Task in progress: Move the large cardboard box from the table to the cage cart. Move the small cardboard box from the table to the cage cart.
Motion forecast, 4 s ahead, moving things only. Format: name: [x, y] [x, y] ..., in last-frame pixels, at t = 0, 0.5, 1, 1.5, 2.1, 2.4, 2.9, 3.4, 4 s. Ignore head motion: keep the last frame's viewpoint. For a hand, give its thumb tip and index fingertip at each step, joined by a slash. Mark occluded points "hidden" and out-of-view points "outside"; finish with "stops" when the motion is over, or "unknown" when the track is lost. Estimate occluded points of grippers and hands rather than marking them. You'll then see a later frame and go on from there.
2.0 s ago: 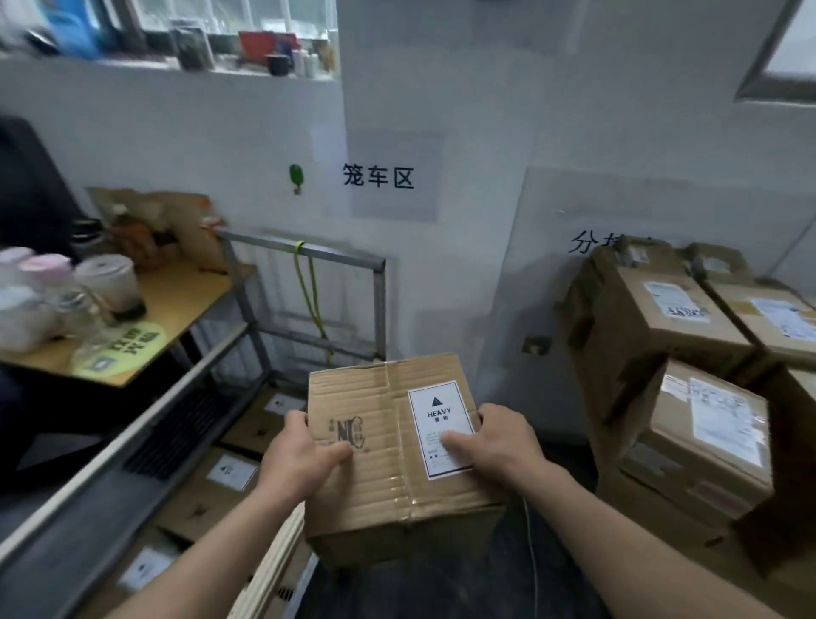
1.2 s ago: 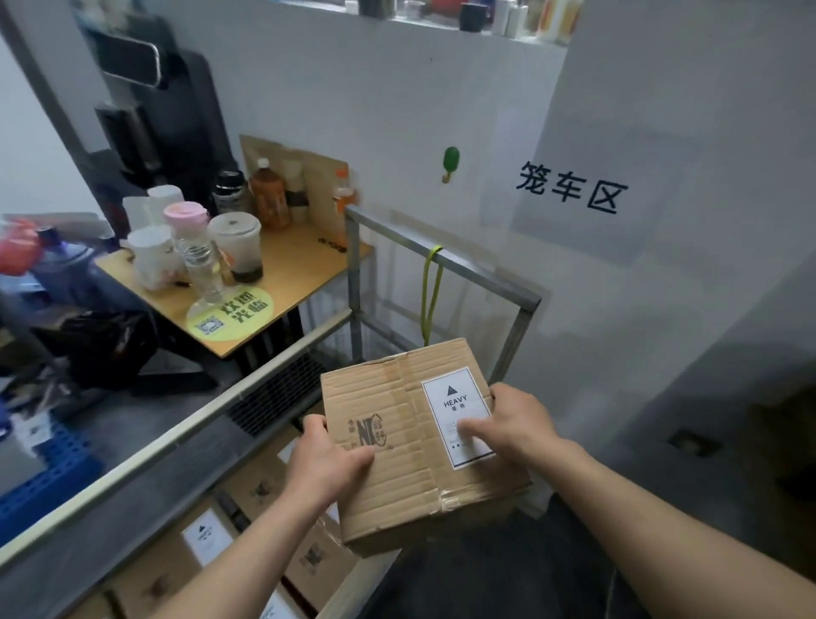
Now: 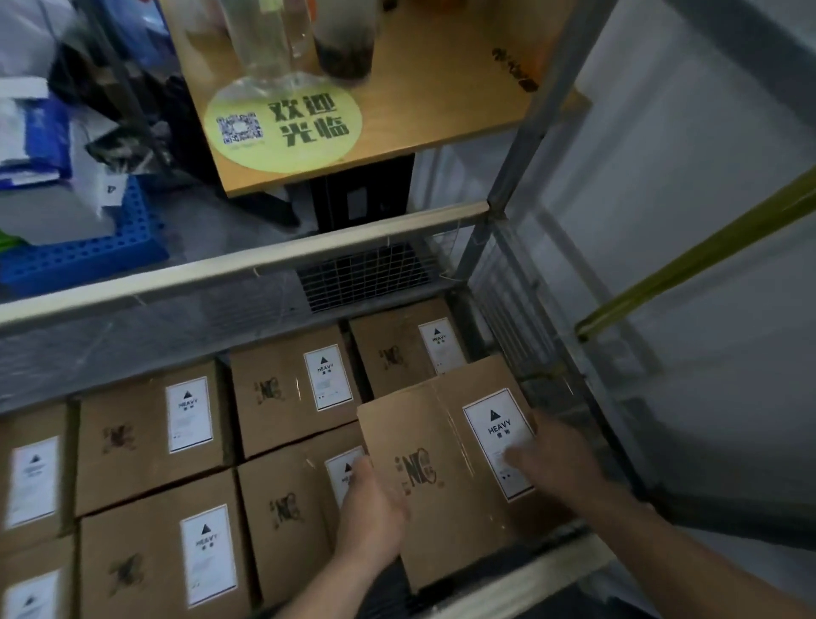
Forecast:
large cardboard box with HEAVY label: [456, 466] [457, 448] [443, 447] [440, 455] [434, 465] stops
left hand: [398, 494]/[387, 467] [402, 467]/[392, 444] [391, 477]/[390, 448] [409, 486]/[392, 456] [386, 440]/[370, 397] [349, 380]/[331, 309] [554, 504]/[482, 200] unknown
right hand: [504, 455]/[513, 432] [491, 435]/[497, 418] [483, 438]/[490, 420] [470, 461]/[474, 431] [429, 413]/[442, 406] [405, 372]/[449, 330] [680, 533]/[800, 330] unknown

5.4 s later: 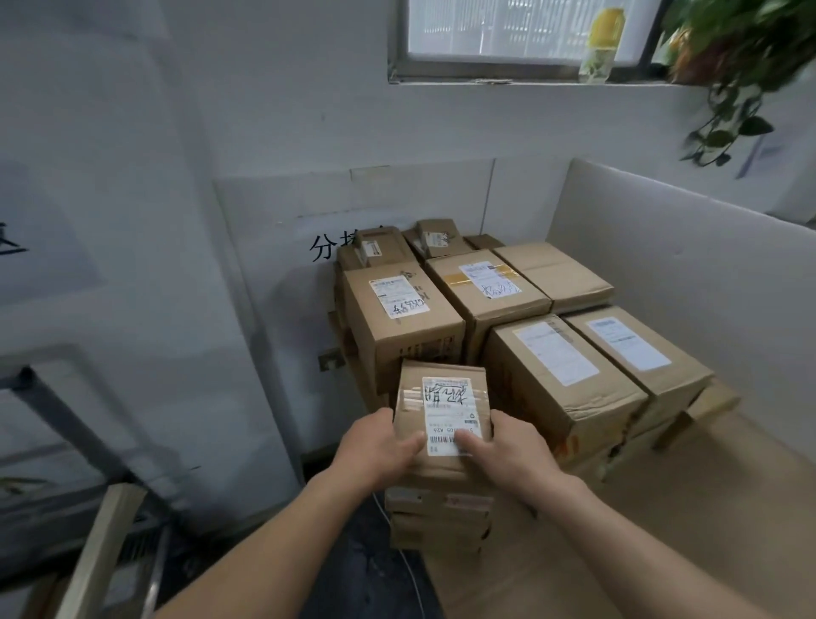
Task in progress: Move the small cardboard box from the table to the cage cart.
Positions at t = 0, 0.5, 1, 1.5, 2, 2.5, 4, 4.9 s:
small cardboard box with scribbled label: [442, 428] [437, 434] outside hidden hidden hidden hidden hidden
left hand: [425, 430]/[403, 421] [428, 451]/[389, 426] [201, 600]/[148, 520] outside unknown
right hand: [452, 431]/[471, 425] [445, 436]/[474, 417] [226, 553]/[279, 498] outside unknown

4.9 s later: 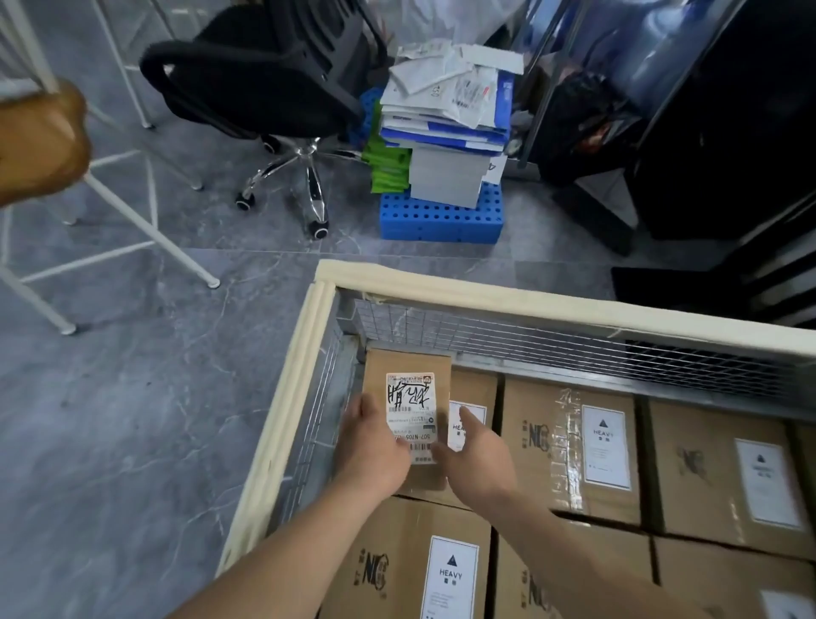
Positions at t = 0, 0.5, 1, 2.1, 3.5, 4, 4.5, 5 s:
small cardboard box with scribbled label: [407, 415] [396, 401] stops
left hand: [401, 438]/[379, 399] [600, 464]/[561, 321] unknown
right hand: [438, 441]/[451, 414] [655, 467]/[714, 385] unknown

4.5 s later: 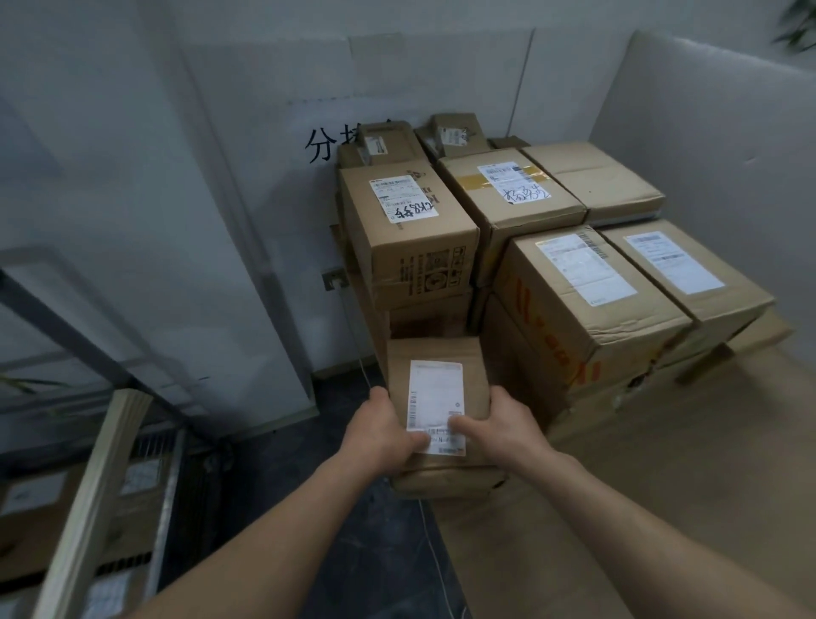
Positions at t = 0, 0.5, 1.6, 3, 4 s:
small cardboard box with pale white label: [439, 411] [273, 418] outside outside outside
left hand: [426, 436]/[393, 396] [201, 508]/[143, 465] unknown
right hand: [451, 420]/[475, 393] [228, 475]/[276, 424] outside outside outside

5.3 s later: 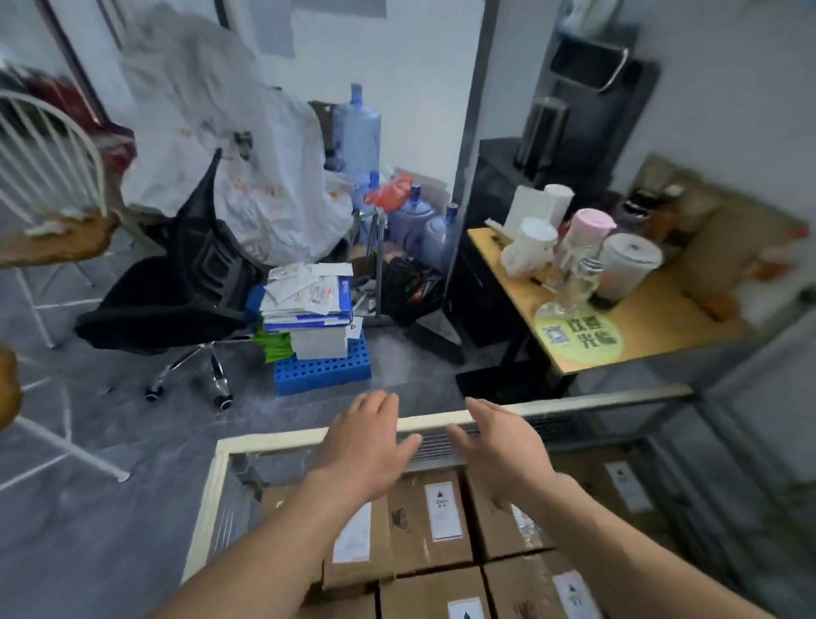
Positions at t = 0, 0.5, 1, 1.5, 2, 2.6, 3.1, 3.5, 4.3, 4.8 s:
left hand: [420, 427]/[395, 386] [691, 524]/[649, 427] unknown
right hand: [447, 420]/[467, 409] [741, 545]/[772, 573] unknown

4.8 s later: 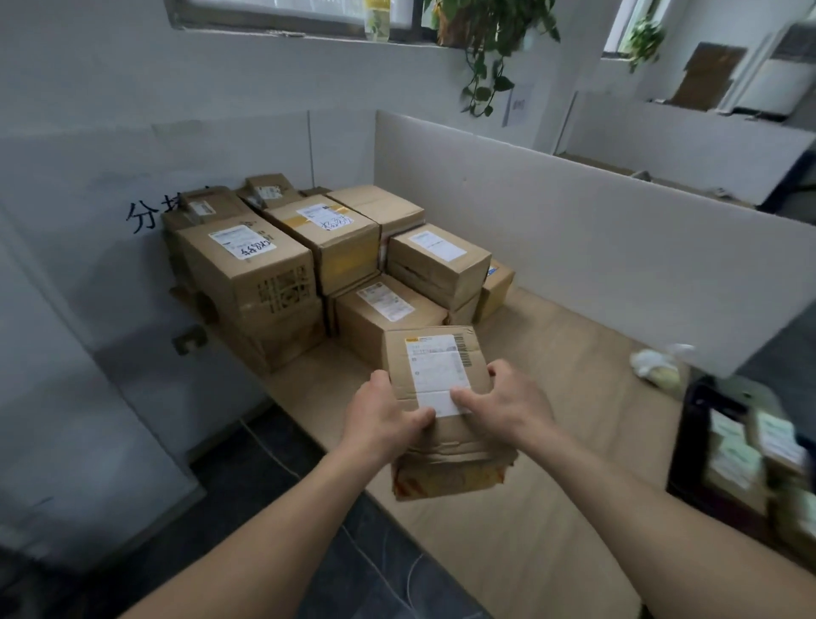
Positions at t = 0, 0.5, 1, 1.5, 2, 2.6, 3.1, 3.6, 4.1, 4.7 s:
cardboard box with orange print and white label: [442, 402] [445, 471] [443, 480] [336, 483] outside hidden hidden outside outside hidden
left hand: [434, 407]/[402, 379] [445, 493]/[426, 458] [441, 493]/[410, 467] [334, 507]/[286, 495] outside unknown
right hand: [450, 385]/[478, 373] [460, 466]/[473, 446] [458, 482]/[461, 460] [346, 482]/[354, 449] outside unknown

